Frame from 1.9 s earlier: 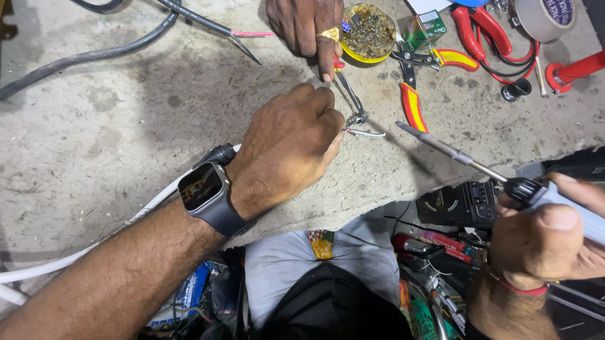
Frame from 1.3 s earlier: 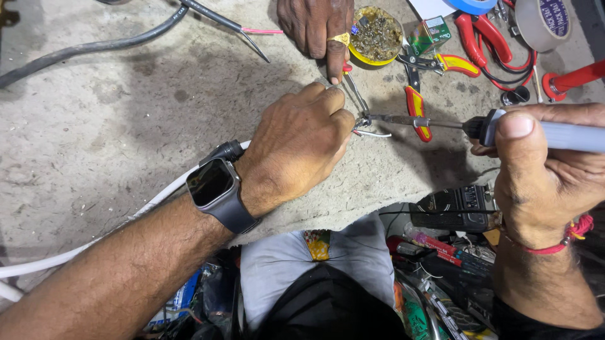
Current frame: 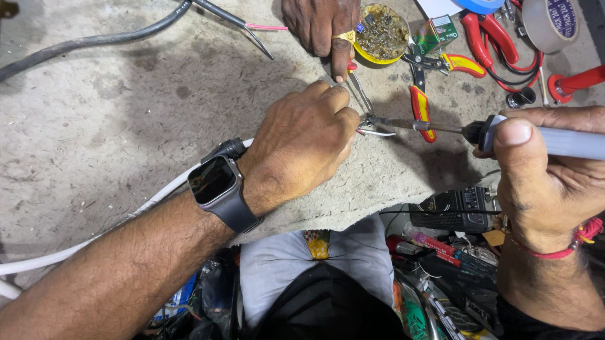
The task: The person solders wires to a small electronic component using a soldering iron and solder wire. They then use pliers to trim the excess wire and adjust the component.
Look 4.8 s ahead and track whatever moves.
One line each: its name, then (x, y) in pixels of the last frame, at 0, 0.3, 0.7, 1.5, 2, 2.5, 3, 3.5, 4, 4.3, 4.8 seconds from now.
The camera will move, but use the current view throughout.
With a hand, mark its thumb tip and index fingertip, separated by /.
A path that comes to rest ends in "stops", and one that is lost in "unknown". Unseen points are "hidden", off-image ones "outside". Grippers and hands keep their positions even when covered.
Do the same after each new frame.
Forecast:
grey soldering iron: (486, 133) (483, 136) (486, 137) (484, 135) (508, 134) (582, 161) (581, 229) (566, 206) (554, 191) stops
white cable with black sleeve: (174, 185) (174, 185) (175, 185) (176, 183) (170, 188) (189, 165) (114, 245) (164, 176) (162, 184) (167, 181) (161, 180)
short black cable piece: hidden hidden hidden hidden hidden (238, 56) (198, 71) stops
left hand: (348, 141)/(344, 129) (347, 142)/(343, 129) (347, 143)/(344, 128) (345, 142)/(344, 128) (343, 140)/(339, 122) (212, 55)/(207, 51) (323, 130)/(313, 118) (315, 138)/(314, 128) (319, 141)/(321, 126) (319, 141)/(325, 129) (336, 131)/(335, 124)
right hand: (516, 135)/(519, 137) (515, 138)/(517, 138) (520, 139)/(515, 134) (510, 136)/(505, 132) (511, 144)/(506, 139) outside/(603, 252) outside/(589, 264) outside/(568, 195) (531, 187)/(508, 200) (441, 116)/(472, 89) (405, 122)/(461, 52)

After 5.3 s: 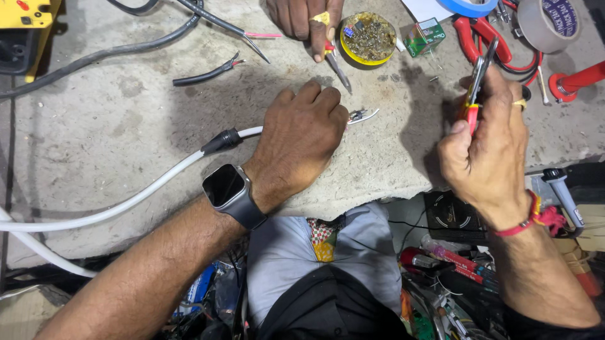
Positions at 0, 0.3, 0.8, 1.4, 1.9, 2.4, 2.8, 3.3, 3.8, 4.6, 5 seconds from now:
red and yellow cutting pliers: (474, 99) (423, 164) (445, 112) (470, 97) (470, 97) (470, 97) (470, 97) (470, 97) (441, 123) (408, 157) (402, 152)
left hand: (333, 132)/(331, 126) (330, 133)/(332, 126) (331, 136)/(333, 130) (334, 129)/(334, 121) (331, 126)/(331, 119) (343, 134)/(333, 122) (342, 134)/(337, 124) (343, 141)/(338, 127) (347, 135)/(337, 129) (353, 130)/(342, 118) (352, 129)/(341, 119)
right hand: (445, 124)/(479, 71) (425, 195)/(426, 136) (415, 132)/(454, 74) (371, 131)/(367, 112) (367, 135)/(364, 121) (365, 134)/(363, 121) (365, 134)/(363, 121) (389, 131)/(400, 86) (446, 188)/(465, 89) (412, 197)/(408, 131) (395, 190)/(409, 138)

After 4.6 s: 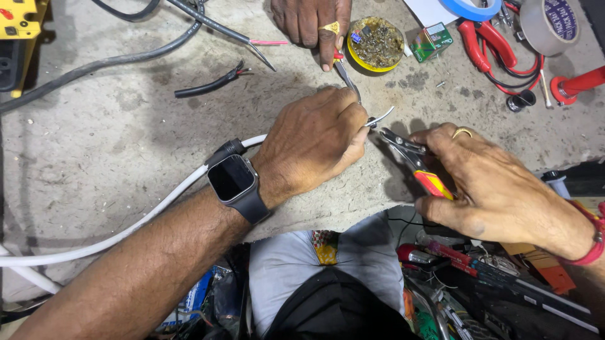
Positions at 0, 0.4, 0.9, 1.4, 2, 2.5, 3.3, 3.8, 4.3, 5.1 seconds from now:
white cable with black sleeve: (187, 184) (187, 184) (187, 184) (185, 184) (180, 191) (180, 191) (182, 188) (180, 189) (174, 191) (170, 193)
red and yellow cutting pliers: (420, 166) (413, 161) (408, 159) (409, 156) (404, 165) (420, 163) (388, 166) (390, 167) (383, 170) (574, 145)
small metal connector: (372, 123) (373, 120) (373, 117) (373, 113) (372, 115) (359, 127) (371, 124) (366, 120) (361, 120) (344, 119)
left hand: (363, 138)/(351, 127) (361, 138)/(351, 128) (362, 141)/(355, 125) (359, 141)/(361, 123) (358, 153)/(366, 137) (344, 137)/(343, 124) (356, 134)/(351, 128) (360, 140)/(347, 133) (358, 143)/(345, 137) (350, 143)/(339, 140)
right hand: (422, 206)/(416, 138) (405, 199)/(417, 145) (407, 200)/(398, 163) (413, 197)/(388, 164) (403, 200)/(396, 174) (408, 196)/(434, 159) (377, 201)/(400, 160) (383, 202)/(390, 172) (377, 203)/(391, 177) (550, 119)/(540, 104)

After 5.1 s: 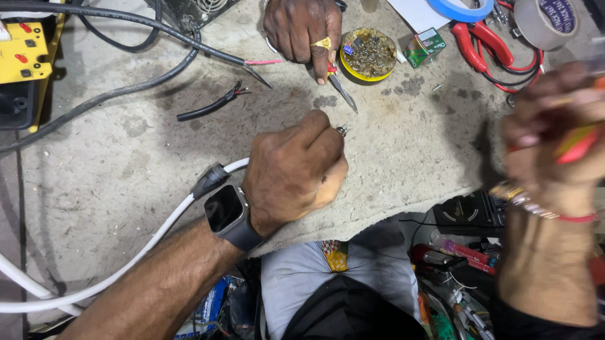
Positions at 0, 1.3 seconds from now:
white cable with black sleeve: (176, 213) (186, 204)
red and yellow cutting pliers: (577, 142) (469, 132)
small metal connector: (341, 130) (359, 132)
left hand: (349, 153)/(337, 151) (347, 144)/(339, 137)
right hand: (550, 117)/(539, 102) (380, 99)/(416, 12)

